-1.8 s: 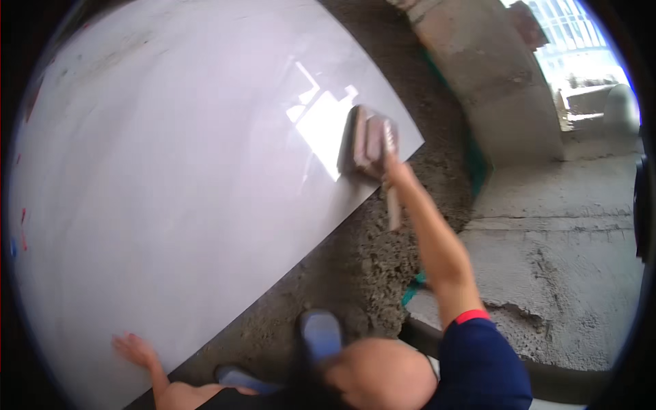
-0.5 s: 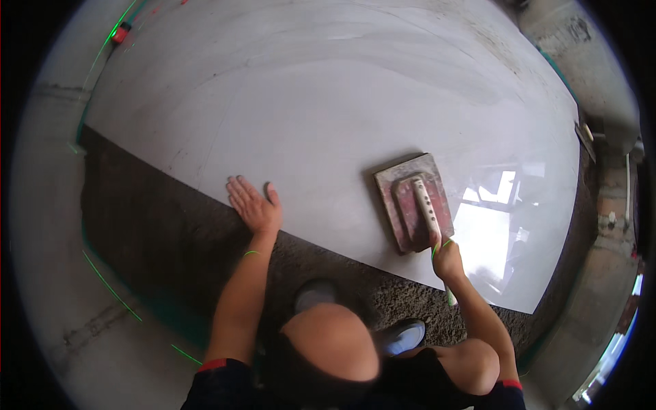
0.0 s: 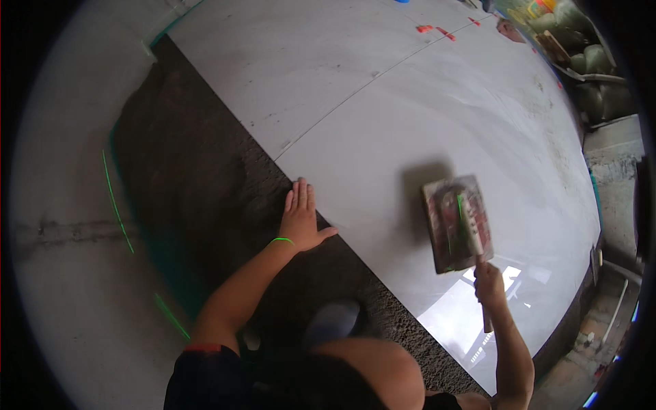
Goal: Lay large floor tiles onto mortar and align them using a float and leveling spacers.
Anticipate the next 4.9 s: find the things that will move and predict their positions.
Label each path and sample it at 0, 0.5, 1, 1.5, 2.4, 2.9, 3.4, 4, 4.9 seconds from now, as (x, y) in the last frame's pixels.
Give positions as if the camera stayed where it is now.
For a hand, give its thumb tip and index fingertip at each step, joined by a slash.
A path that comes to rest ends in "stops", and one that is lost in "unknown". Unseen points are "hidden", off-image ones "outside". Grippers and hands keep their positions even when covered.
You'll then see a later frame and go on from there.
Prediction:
red tile beating float with white handle: (458, 223) (383, 177) (346, 156) (346, 145) (479, 180) (508, 151) (466, 109) (459, 110) (459, 110)
right hand: (481, 257)/(477, 280) (412, 207)/(420, 229) (379, 179)/(388, 203) (382, 171)/(395, 201) (492, 213)/(482, 241) (521, 170)/(507, 191) (470, 133)/(466, 156) (452, 57)/(452, 56) (395, 5)/(401, 6)

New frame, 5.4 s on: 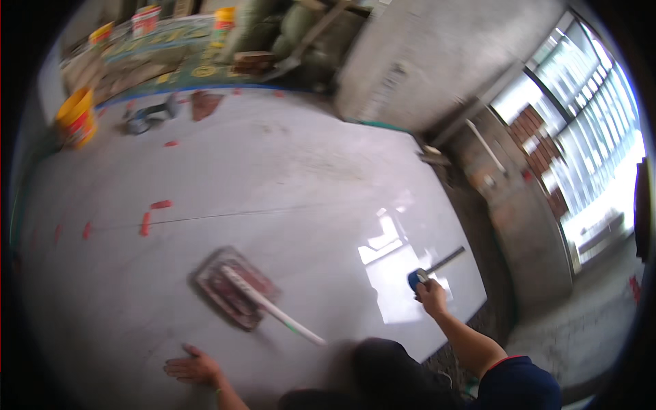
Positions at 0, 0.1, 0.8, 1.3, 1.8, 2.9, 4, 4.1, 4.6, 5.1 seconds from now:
red tile beating float with white handle: (238, 288) (238, 288) (238, 288) (238, 288) (238, 288) (238, 288) (238, 288) (238, 288) (304, 347) (409, 269)
steel ruler on blue round base: (421, 277) (457, 311) (473, 302) (481, 294) (481, 294) (457, 294) outside (161, 409) stops
left hand: (185, 345)/(166, 360) (183, 343)/(165, 358) (245, 406)/(219, 399) (276, 406)/outside (274, 400)/(237, 405) outside/(311, 408) (151, 402)/(155, 406) (154, 405)/outside (227, 395)/(201, 398) (210, 398)/(189, 399)
right hand: (419, 283)/(420, 286) (454, 315)/(454, 319) (469, 304)/(471, 304) (466, 311)/(466, 312) (466, 313)/(464, 315) (447, 302)/(450, 298) (330, 341)/(327, 312) (284, 332)/(290, 312) (340, 356)/(345, 358) (419, 291)/(416, 305)

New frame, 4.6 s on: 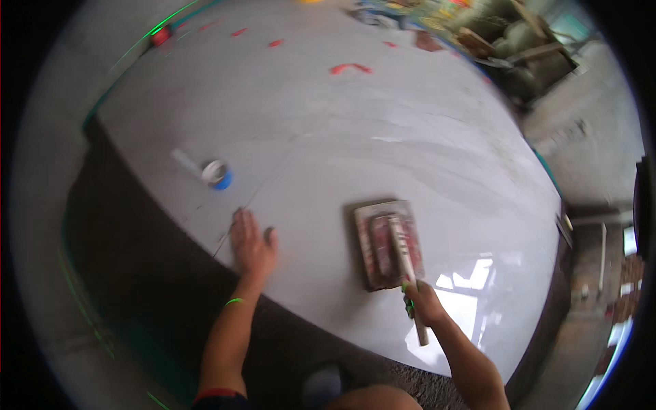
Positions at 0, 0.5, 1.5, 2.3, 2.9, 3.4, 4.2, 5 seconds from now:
red tile beating float with white handle: (390, 245) (509, 267) (525, 260) (541, 277) (515, 277) (515, 277) (515, 277) (493, 233)
left hand: (272, 232)/(248, 212) (251, 224)/(233, 207) (483, 217)/(486, 191) (482, 214)/(492, 194) (478, 211)/(490, 193) (484, 209)/(489, 191) (480, 210)/(490, 191) (337, 238)/(307, 234)
right hand: (404, 285)/(401, 295) (497, 299)/(484, 310) (521, 279)/(509, 290) (535, 292)/(524, 299) (525, 295)/(516, 306) (544, 259)/(548, 259) (530, 269)/(527, 270) (503, 253)/(500, 266)

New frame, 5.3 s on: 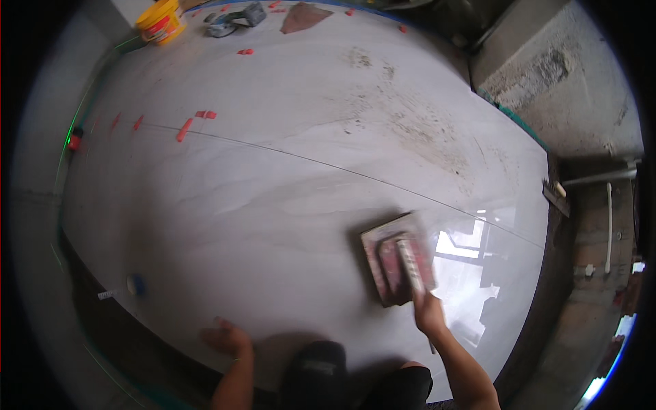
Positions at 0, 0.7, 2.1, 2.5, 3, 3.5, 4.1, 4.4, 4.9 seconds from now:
red tile beating float with white handle: (400, 260) (287, 240) (208, 282) (186, 299) (198, 299) (228, 297) (246, 296) (277, 331) (295, 364)
left hand: (218, 319)/(202, 331) (220, 339)/(194, 339) (227, 339)/(197, 335) (228, 339)/(200, 335) (222, 334)/(200, 329) (221, 334)/(199, 329) (183, 315)/(159, 306) (183, 313)/(163, 299) unknown
right hand: (417, 292)/(421, 294) (323, 272)/(335, 276) (232, 309)/(246, 301) (207, 325)/(223, 315) (213, 315)/(231, 309) (240, 307)/(261, 305) (262, 314)/(285, 312) (306, 345)/(322, 357) (329, 382)/(345, 389)

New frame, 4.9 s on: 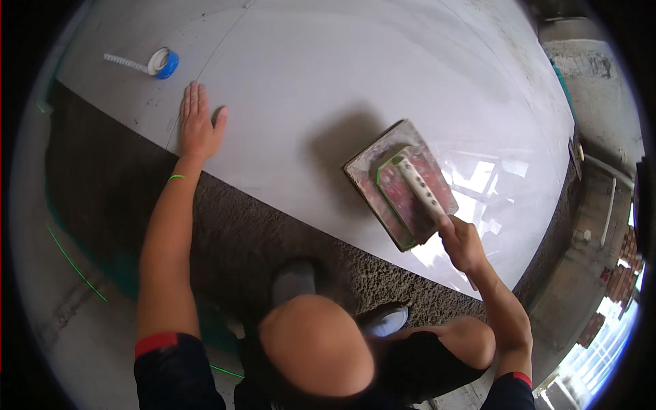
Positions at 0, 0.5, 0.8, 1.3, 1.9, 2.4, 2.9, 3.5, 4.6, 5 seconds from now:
red tile beating float with white handle: (402, 186) (417, 200) (433, 222) (474, 221) (527, 203) (523, 148) (457, 117) (390, 128) (425, 67) (443, 33)
right hand: (443, 216)/(447, 236) (445, 252)/(440, 261) (451, 252)/(446, 263) (486, 252)/(469, 269) (522, 238)/(501, 249) (528, 166)/(510, 181) (470, 138)/(465, 163) (444, 166)/(447, 192) (447, 85)/(453, 112) (460, 42)/(461, 70)

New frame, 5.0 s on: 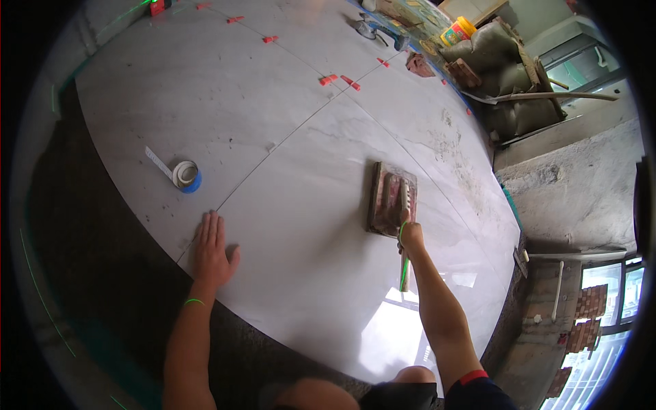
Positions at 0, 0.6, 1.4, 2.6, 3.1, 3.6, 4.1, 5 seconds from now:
red tile beating float with white handle: (394, 201) (324, 201) (277, 258) (286, 266) (281, 270) (306, 254) (350, 220) (344, 196)
right hand: (406, 209)/(403, 231) (353, 216)/(359, 243) (299, 277)/(311, 288) (316, 313)/(321, 323) (310, 303)/(316, 312) (325, 275)/(332, 288) (361, 235)/(359, 260) (356, 206)/(364, 216)

